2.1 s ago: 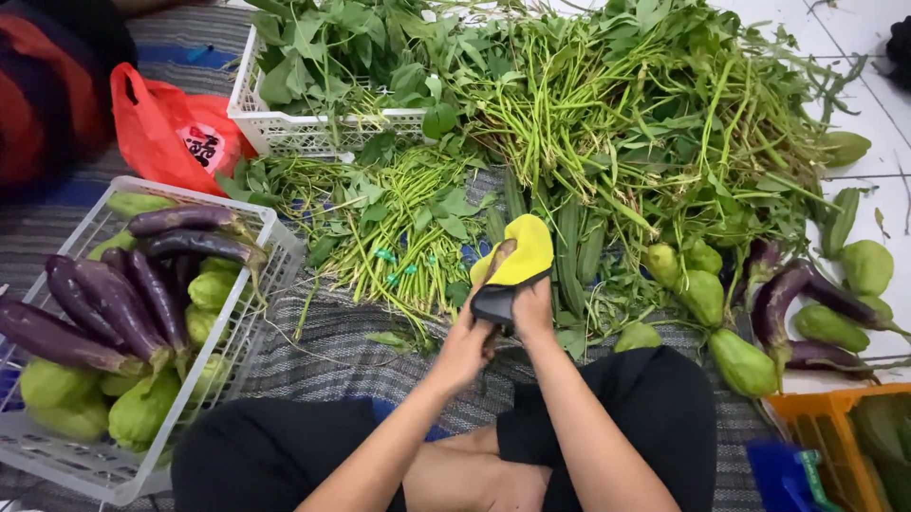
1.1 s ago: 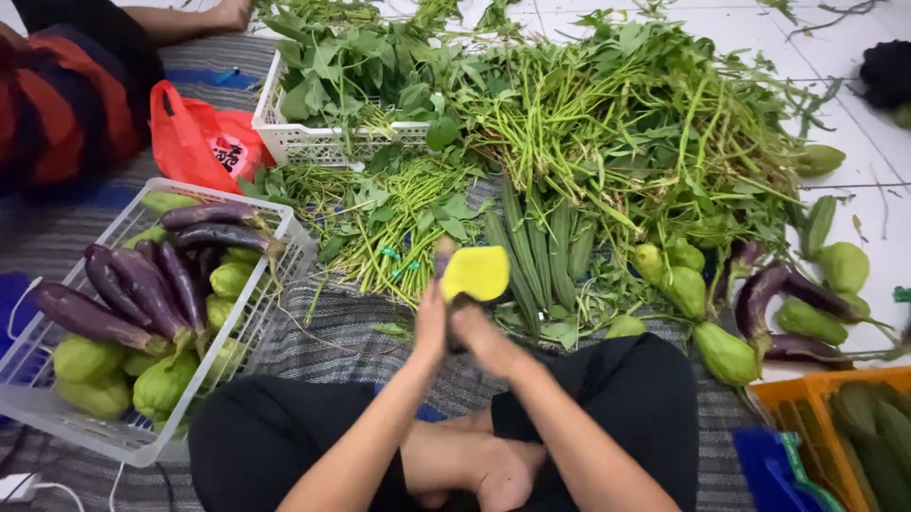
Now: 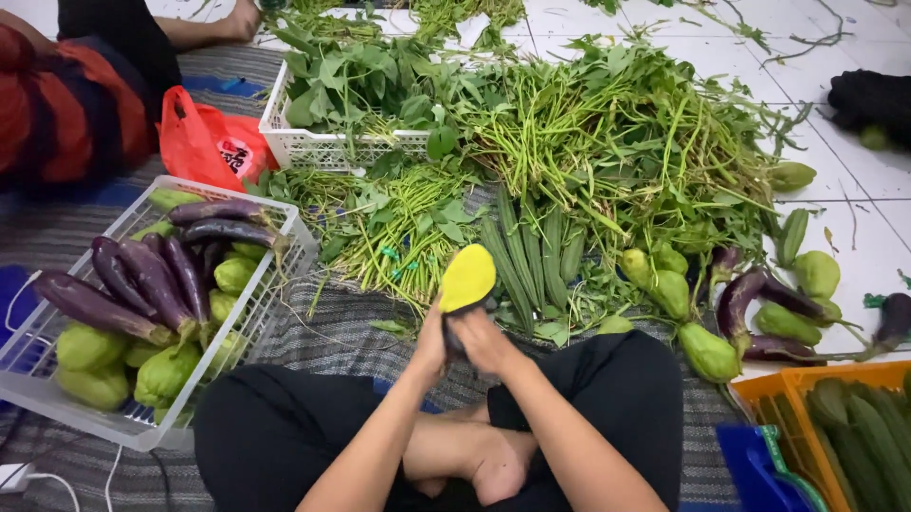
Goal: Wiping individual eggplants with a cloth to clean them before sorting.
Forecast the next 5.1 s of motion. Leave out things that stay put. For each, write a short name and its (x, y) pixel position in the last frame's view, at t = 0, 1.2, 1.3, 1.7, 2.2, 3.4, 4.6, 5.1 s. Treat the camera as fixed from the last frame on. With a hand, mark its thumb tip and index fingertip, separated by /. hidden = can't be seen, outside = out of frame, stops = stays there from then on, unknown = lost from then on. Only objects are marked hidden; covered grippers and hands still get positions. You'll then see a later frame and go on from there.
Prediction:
small purple eggplant: hidden (487, 327) (492, 323) (492, 319) (455, 311) (466, 298) hidden hidden
yellow and grey cloth: (467, 286) (483, 289) (483, 293) (488, 295) (480, 269) (466, 304) (472, 299) (483, 292)
left hand: (444, 297)/(460, 294) (483, 331)/(485, 310) (485, 335)/(489, 311) (474, 325)/(486, 309) (455, 314)/(455, 306) (451, 301)/(461, 317) (436, 301)/(447, 299) (440, 306)/(477, 313)
right hand: (450, 316)/(444, 323) (497, 281)/(490, 292) (502, 276)/(496, 293) (524, 269)/(511, 274) (467, 294)/(462, 278) (491, 279)/(460, 291) (433, 313)/(444, 322) (459, 302)/(463, 297)

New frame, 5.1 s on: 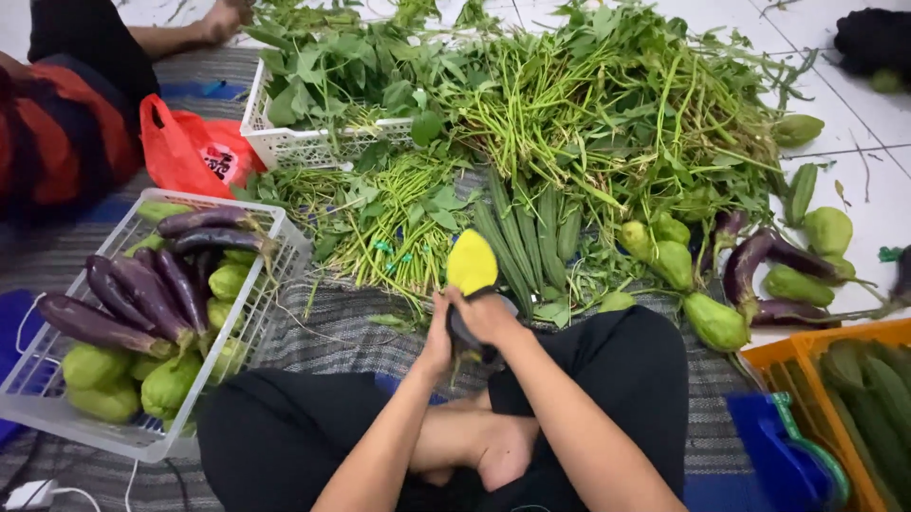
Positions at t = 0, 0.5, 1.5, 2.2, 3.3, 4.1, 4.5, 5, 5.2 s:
small purple eggplant: hidden hidden (412, 280) (435, 298) hidden (485, 328) (468, 286) (477, 294) (481, 297)
yellow and grey cloth: (474, 282) (445, 303) (447, 303) (461, 281) (435, 293) (492, 294) (483, 289) (437, 287) (476, 309)
left hand: (432, 298)/(472, 303) (403, 283)/(436, 278) (375, 287)/(411, 261) (398, 280)/(444, 267) (399, 289)/(428, 277) (475, 317)/(483, 314) (466, 304)/(461, 298) (452, 308)/(457, 314) (475, 322)/(482, 333)
right hand: (449, 294)/(455, 287) (420, 332)/(425, 322) (415, 328)/(423, 319) (433, 296)/(438, 293) (419, 322)/(435, 283) (485, 261)/(491, 265) (488, 255)/(476, 260) (433, 319)/(434, 287) (471, 289)/(488, 295)

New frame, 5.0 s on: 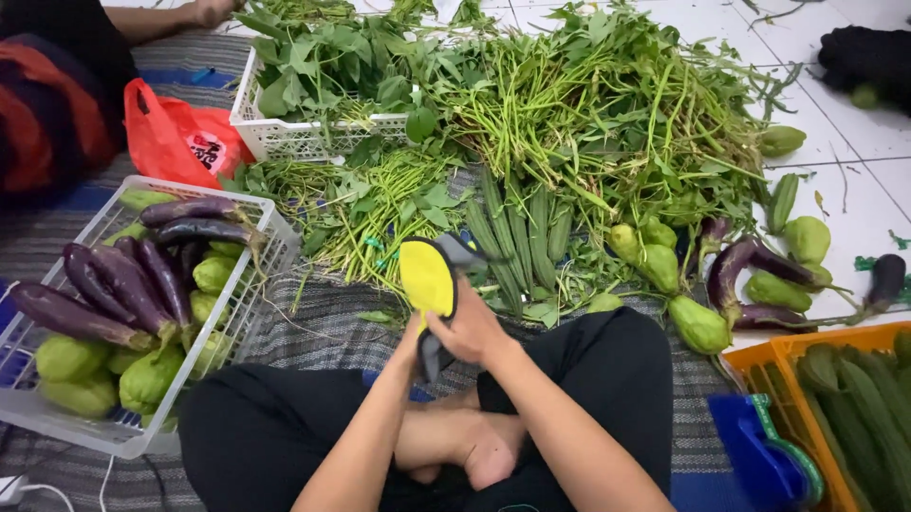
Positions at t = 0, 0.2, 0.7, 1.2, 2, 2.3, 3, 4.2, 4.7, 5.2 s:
small purple eggplant: (472, 290) (476, 293) (485, 302) (411, 266) (469, 282) (468, 283) (466, 288) (455, 283) (464, 288) (472, 292)
yellow and grey cloth: (433, 283) (471, 305) (495, 280) (434, 294) (532, 255) (456, 264) (479, 280) (479, 279) (448, 280) (482, 271)
left hand: (447, 305)/(451, 311) (470, 319)/(476, 330) (464, 305)/(474, 318) (435, 314)/(431, 282) (455, 294)/(467, 283) (442, 292)/(449, 283) (440, 284)/(460, 315) (443, 292)/(455, 304) (427, 295)/(442, 298) (456, 301)/(472, 297)
right hand: (428, 315)/(429, 283) (465, 286)/(482, 291) (498, 260)/(494, 263) (426, 324)/(422, 306) (532, 253)/(541, 245) (447, 293)/(448, 271) (498, 236)/(482, 247) (466, 271)/(455, 284) (429, 304)/(429, 281) (489, 250)/(481, 263)

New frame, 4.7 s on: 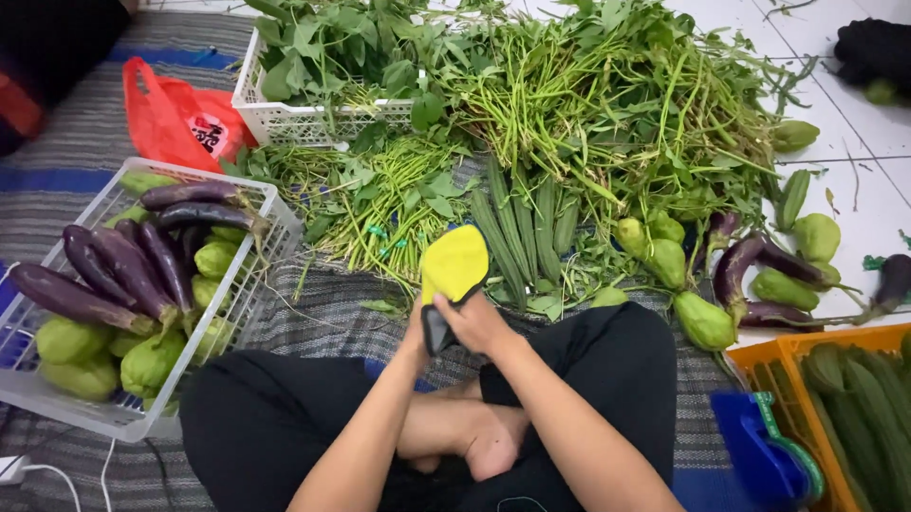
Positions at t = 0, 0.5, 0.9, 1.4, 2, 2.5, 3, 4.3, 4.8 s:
small purple eggplant: (469, 281) (477, 285) (437, 253) (468, 320) (403, 255) (482, 327) (437, 279) (455, 305) (460, 301)
yellow and grey cloth: (453, 273) (487, 264) (466, 278) (483, 260) (435, 299) (504, 263) (460, 274) (470, 265) (466, 272)
left hand: (432, 288)/(446, 291) (461, 294)/(477, 291) (428, 277)/(442, 282) (464, 298)/(475, 295) (412, 266)/(422, 265) (492, 312)/(490, 319) (436, 278)/(441, 279) (451, 292)/(457, 291) (455, 299)/(466, 299)
right hand: (434, 297)/(434, 274) (495, 243)/(486, 256) (446, 287)/(444, 304) (463, 267)/(464, 282) (417, 324)/(423, 336) (490, 269)/(495, 271) (464, 327)/(454, 306) (451, 279)/(458, 269) (448, 276)/(456, 255)

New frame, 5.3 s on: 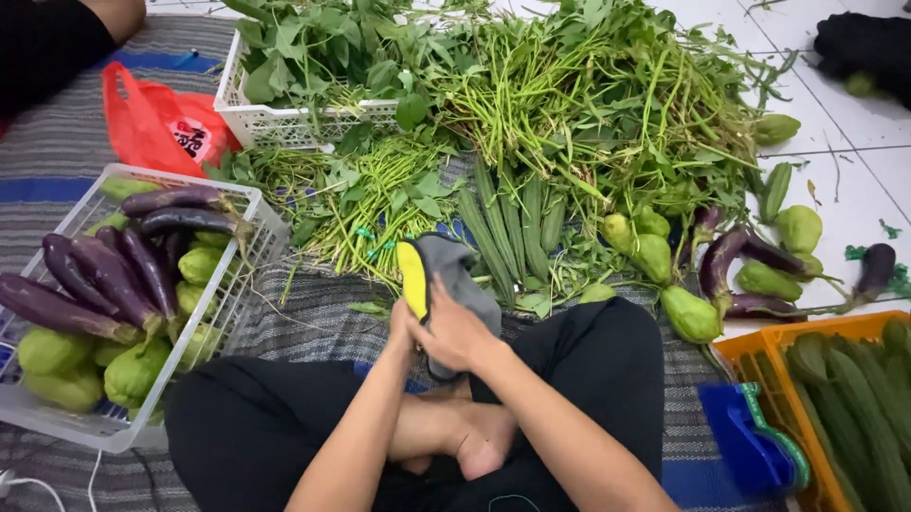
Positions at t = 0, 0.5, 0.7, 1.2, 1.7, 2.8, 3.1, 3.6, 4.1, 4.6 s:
small purple eggplant: (458, 296) (464, 292) (464, 293) (465, 294) hidden (456, 266) (477, 281) (460, 270) (445, 261) (431, 252)
yellow and grey cloth: (434, 283) (484, 254) (444, 270) (482, 255) (427, 283) (457, 302) (489, 268) (425, 273) (454, 261) (429, 294)
left hand: (438, 292)/(448, 293) (458, 296)/(463, 296) (414, 274)/(430, 281) (461, 298)/(469, 296) (432, 286)/(448, 286) (443, 286)/(446, 294) (479, 315)/(473, 308) (382, 273)/(425, 277) (408, 281)/(446, 275) (388, 271)/(420, 265)
right hand: (409, 315)/(418, 281) (465, 253)/(464, 256) (414, 295)/(434, 272) (464, 256)/(481, 240) (413, 318)/(421, 271) (482, 258)/(462, 266) (521, 236)/(508, 239) (407, 326)/(409, 289) (432, 280)/(443, 250) (403, 327)/(420, 283)

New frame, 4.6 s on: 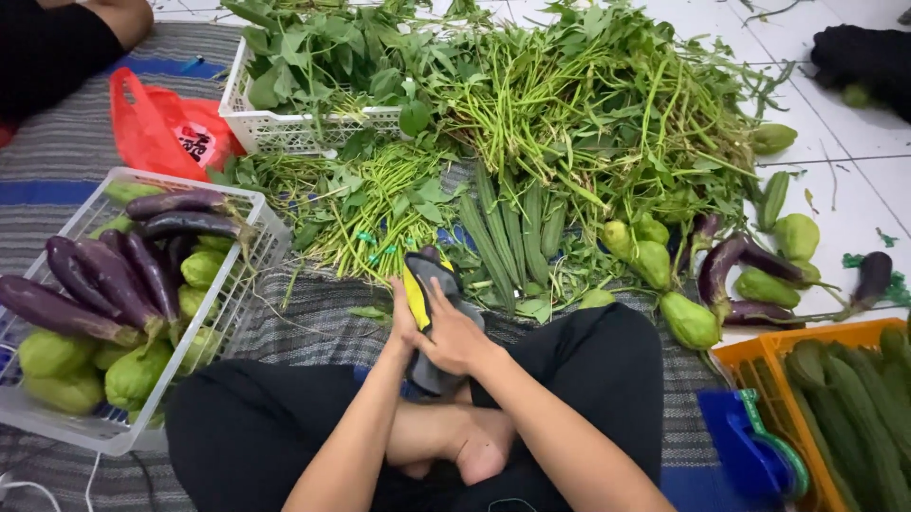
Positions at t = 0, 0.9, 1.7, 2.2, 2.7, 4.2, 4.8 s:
small purple eggplant: (430, 257) (434, 256) hidden hidden (436, 272) (453, 281) (453, 298)
yellow and grey cloth: (428, 299) (423, 290) (424, 291) (456, 276) (459, 303) (464, 297) (472, 282)
left hand: (387, 276)/(419, 270) (388, 280)/(423, 274) (383, 283)/(406, 269) (442, 292)/(456, 289) (452, 295)/(432, 291) (442, 289)/(449, 310) (442, 287)/(459, 310)
right hand: (402, 331)/(419, 288) (421, 319)/(420, 284) (417, 327)/(409, 280) (450, 278)/(454, 253) (458, 266)/(451, 274) (477, 246)/(457, 252) (464, 262)/(464, 252)

